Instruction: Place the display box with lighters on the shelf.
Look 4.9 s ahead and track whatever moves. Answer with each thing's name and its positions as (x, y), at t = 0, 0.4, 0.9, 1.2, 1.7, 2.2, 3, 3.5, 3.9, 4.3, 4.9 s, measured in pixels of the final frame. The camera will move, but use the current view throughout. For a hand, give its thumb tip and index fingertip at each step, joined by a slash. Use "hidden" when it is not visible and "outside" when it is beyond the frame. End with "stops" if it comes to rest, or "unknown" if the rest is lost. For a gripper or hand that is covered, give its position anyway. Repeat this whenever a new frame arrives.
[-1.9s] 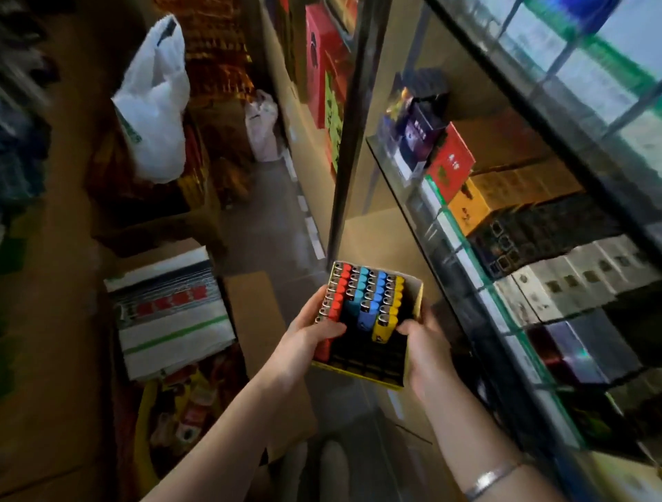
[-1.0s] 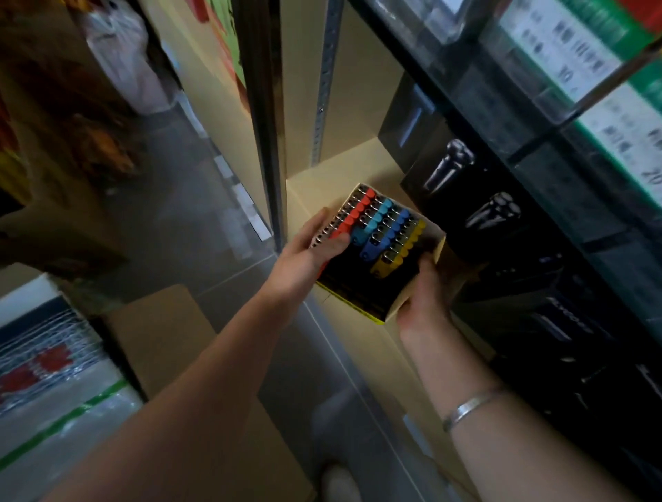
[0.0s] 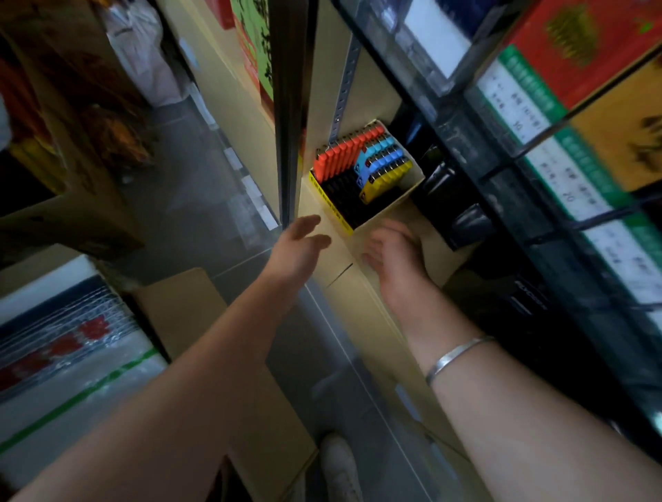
left hand: (327, 241)/(321, 216) (211, 430)/(230, 393) unknown
right hand: (371, 238)/(371, 220) (333, 406)/(314, 390) unknown

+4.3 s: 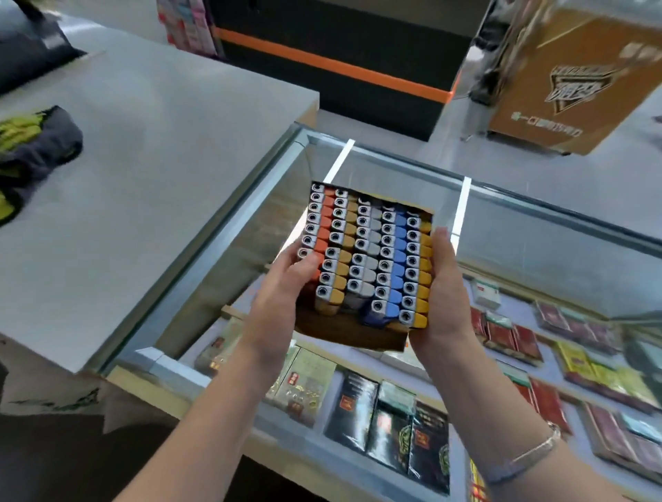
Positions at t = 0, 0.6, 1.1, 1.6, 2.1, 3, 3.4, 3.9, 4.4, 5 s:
display box of orange, gold, grey and blue lighters: (364, 264) outside outside outside hidden hidden hidden hidden hidden hidden
left hand: (318, 255)/(332, 243) outside outside outside unknown
right hand: (431, 228)/(384, 229) outside outside unknown

